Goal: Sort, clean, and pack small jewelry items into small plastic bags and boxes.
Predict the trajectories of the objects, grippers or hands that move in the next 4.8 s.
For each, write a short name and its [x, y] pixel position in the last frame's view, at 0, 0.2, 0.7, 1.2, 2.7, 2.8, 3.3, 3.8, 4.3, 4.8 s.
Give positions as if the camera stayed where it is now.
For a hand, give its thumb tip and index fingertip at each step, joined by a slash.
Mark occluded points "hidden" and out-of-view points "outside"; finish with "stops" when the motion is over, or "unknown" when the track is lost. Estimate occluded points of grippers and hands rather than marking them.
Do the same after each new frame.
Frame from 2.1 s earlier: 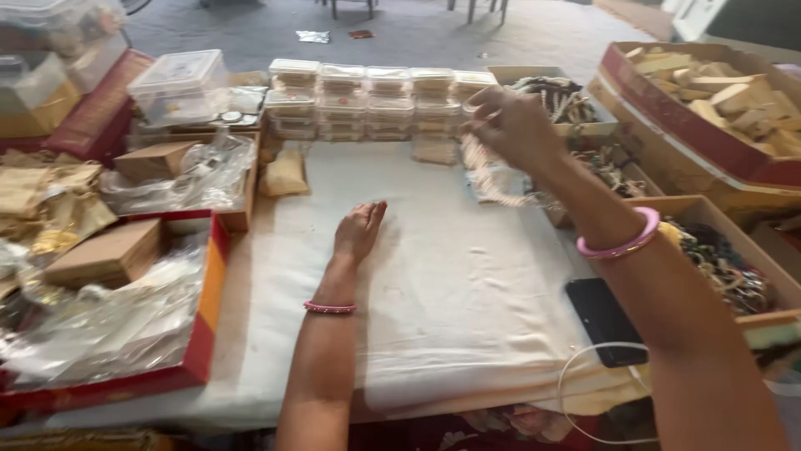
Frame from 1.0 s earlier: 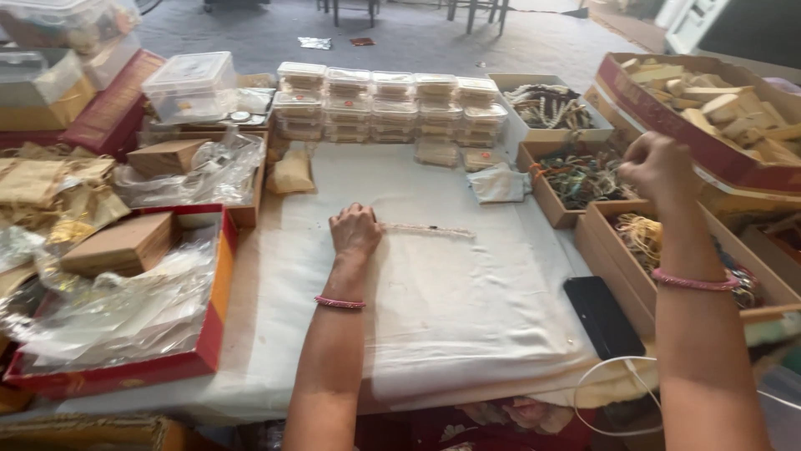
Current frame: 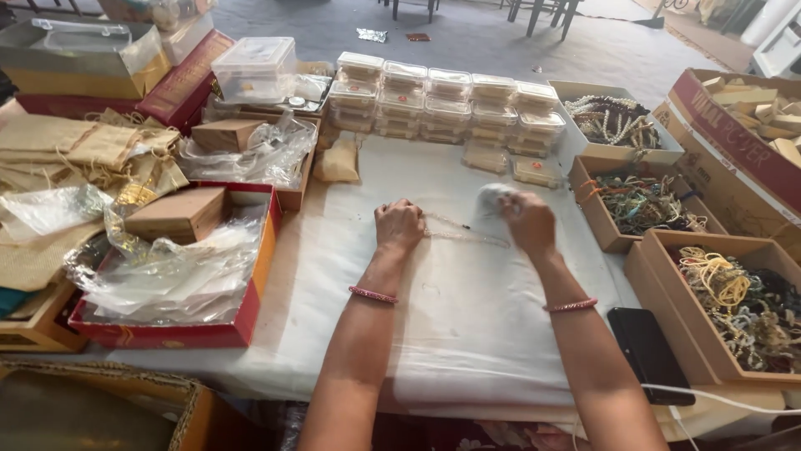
pale pink bead necklace: [461, 233] [436, 227] [458, 234] [448, 233] [457, 240] [463, 240] [430, 235] [430, 240] [452, 238] [435, 235]
white wiping cloth: [497, 200] [486, 212] [525, 209] [496, 210] [513, 220] [528, 222] [473, 221] [459, 216] [519, 220] [484, 219]
left hand: [419, 217]/[420, 216] [413, 215]/[411, 213] [433, 224]/[425, 221] [431, 236]/[421, 232] [424, 233]/[418, 223] [427, 234]/[423, 226] [406, 225]/[399, 220] [425, 227]/[424, 227] [410, 222]/[413, 222] [404, 222]/[403, 221]
right hand: [500, 200]/[508, 198] [454, 240]/[455, 220] [487, 221]/[498, 209] [468, 226]/[480, 218] [487, 225]/[503, 236] [497, 224]/[511, 234] [449, 240]/[462, 239] [443, 249]/[448, 228] [485, 226]/[502, 235] [467, 234]/[478, 241]

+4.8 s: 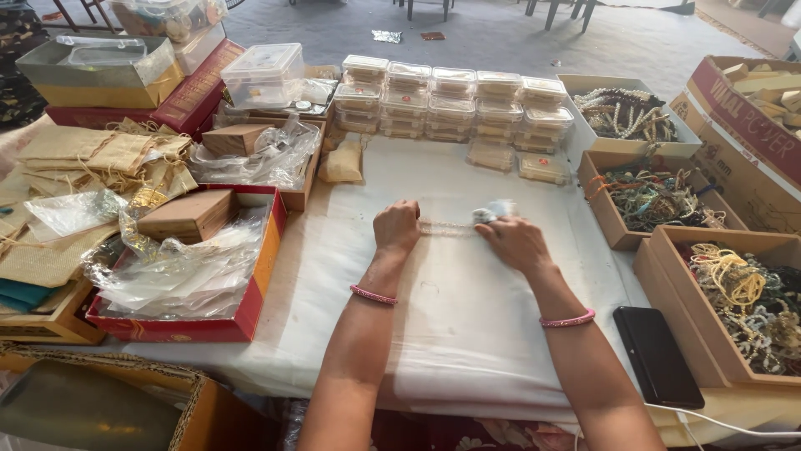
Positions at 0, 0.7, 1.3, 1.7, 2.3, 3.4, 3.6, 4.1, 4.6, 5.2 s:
pale pink bead necklace: [448, 229] [444, 229] [430, 229] [461, 232] [449, 232] [436, 227] [446, 228] [433, 225] [461, 230] [448, 228]
white wiping cloth: [494, 212] [484, 215] [462, 216] [526, 213] [501, 212] [476, 210] [499, 208] [468, 208] [531, 199] [492, 213]
right hand: [479, 227]/[491, 235] [474, 234]/[483, 235] [447, 253]/[450, 236] [496, 226]/[510, 230] [476, 229]/[489, 232] [455, 246]/[460, 226] [474, 237]/[487, 230] [450, 247]/[455, 230] [489, 225]/[508, 214] [474, 232]/[487, 238]

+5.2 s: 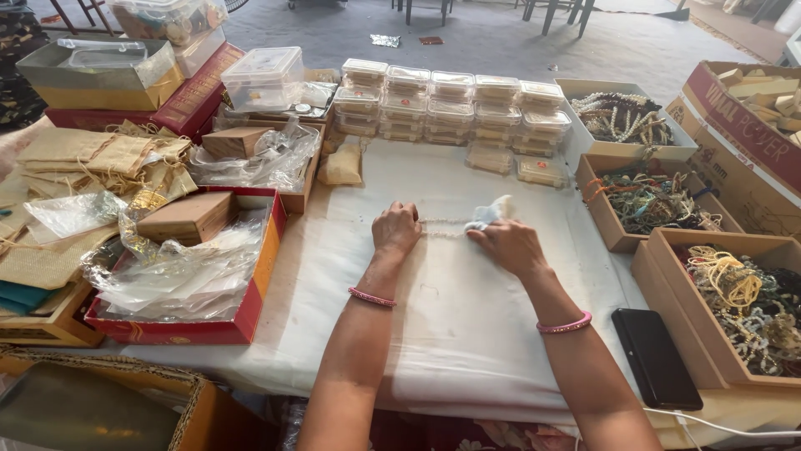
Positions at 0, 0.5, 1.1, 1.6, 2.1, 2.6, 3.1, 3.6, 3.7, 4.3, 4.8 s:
pale pink bead necklace: [446, 229] [488, 227] [455, 230] [448, 231] [508, 228] [464, 229] [442, 232] [474, 222] [461, 226] [471, 223] [502, 217]
white wiping cloth: [489, 214] [456, 212] [530, 201] [496, 208] [449, 208] [516, 204] [467, 221] [509, 195] [501, 200] [522, 208] [457, 221]
left hand: [416, 223]/[414, 217] [423, 225]/[415, 220] [425, 228]/[422, 226] [427, 229]/[424, 224] [429, 228]/[424, 220] [430, 228]/[425, 224] [432, 226]/[423, 224] [433, 226]/[424, 224] [434, 226]/[424, 224] [434, 226]/[424, 224] [428, 224]/[426, 218]
right hand: [471, 233]/[485, 239] [433, 262]/[440, 220] [480, 225]/[504, 207] [466, 229]/[480, 221] [440, 255]/[443, 225] [493, 225]/[512, 219] [468, 233]/[450, 220] [518, 205]/[518, 179] [491, 214]/[479, 204] [530, 214]/[517, 203] [449, 253]/[444, 226]

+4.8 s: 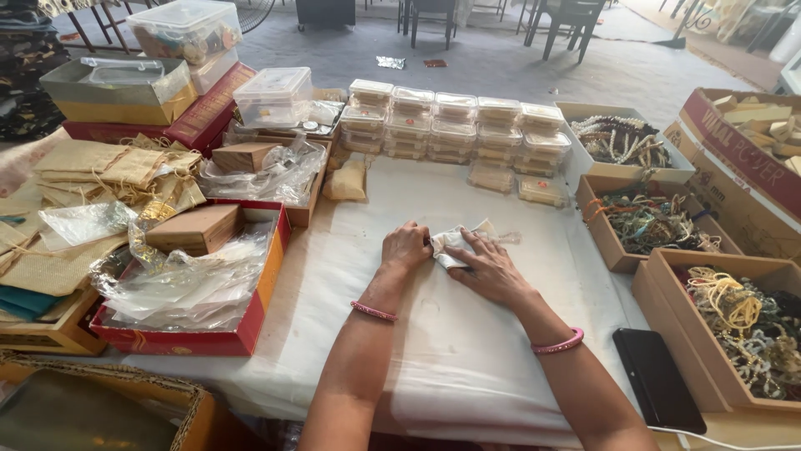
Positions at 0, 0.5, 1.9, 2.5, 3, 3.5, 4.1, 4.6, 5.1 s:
pale pink bead necklace: [503, 239] [509, 238] [510, 247] [451, 250] [474, 250] [453, 248] [452, 251] [458, 252] [482, 250]
white wiping cloth: [458, 243] [473, 237] [465, 233] [481, 219] [546, 235] [489, 236] [476, 233] [492, 220] [552, 234]
right hand: [450, 275]/[446, 247] [452, 262]/[452, 247] [446, 267]/[452, 241] [460, 253]/[469, 226] [511, 243]/[528, 236] [474, 254]/[479, 245] [457, 259]/[463, 241] [471, 248]/[477, 228] [519, 242]/[537, 237]

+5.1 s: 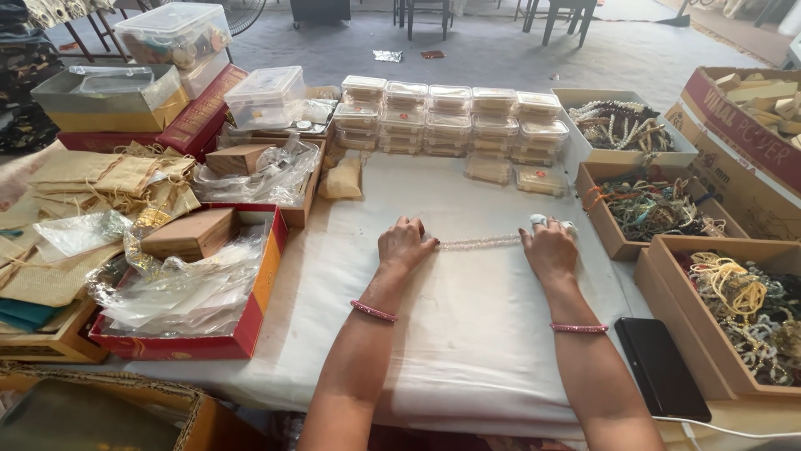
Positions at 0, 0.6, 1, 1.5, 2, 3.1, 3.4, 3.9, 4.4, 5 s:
pale pink bead necklace: [479, 243] [483, 240] [533, 243] [533, 243] [533, 243] [469, 249] [461, 248] [452, 247] [473, 244] [476, 246]
white wiping cloth: [551, 224] [524, 225] [507, 216] [487, 224] [491, 221] [499, 213] [497, 230] [469, 229] [533, 219] [522, 228]
left hand: [437, 241]/[421, 233] [435, 241]/[420, 233] [459, 254]/[453, 222] [468, 263]/[468, 236] [471, 258]/[462, 239] [448, 247]/[445, 244] [438, 246]/[431, 242] [440, 241]/[434, 238] [432, 239]/[428, 235] [433, 244]/[426, 237]
right hand: [517, 233]/[535, 228] [495, 238]/[506, 230] [484, 233]/[494, 221] [476, 243]/[476, 229] [492, 245]/[480, 231] [488, 233]/[496, 226] [477, 250]/[481, 240] [464, 251]/[466, 234] [514, 234]/[522, 228] [510, 239]/[514, 237]

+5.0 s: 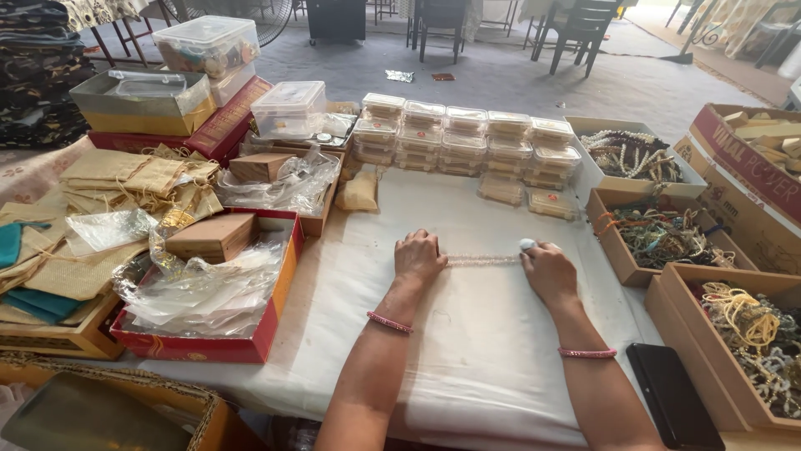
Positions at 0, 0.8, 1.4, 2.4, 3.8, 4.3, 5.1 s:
white wiping cloth: [531, 246] [535, 241] [516, 257] [492, 243] [528, 240] [517, 235] [537, 247]
left hand: [443, 257]/[435, 249] [445, 257]/[448, 252] [443, 255]/[442, 251] [464, 264]/[464, 260] [556, 287]/[548, 237] [558, 281]/[564, 252] [455, 261]/[443, 234]
right hand: [518, 256]/[522, 253] [516, 255]/[525, 247] [506, 258]/[515, 263] [476, 269]/[481, 245] [502, 260]/[513, 240] [496, 261]/[504, 243] [505, 261]/[518, 247]

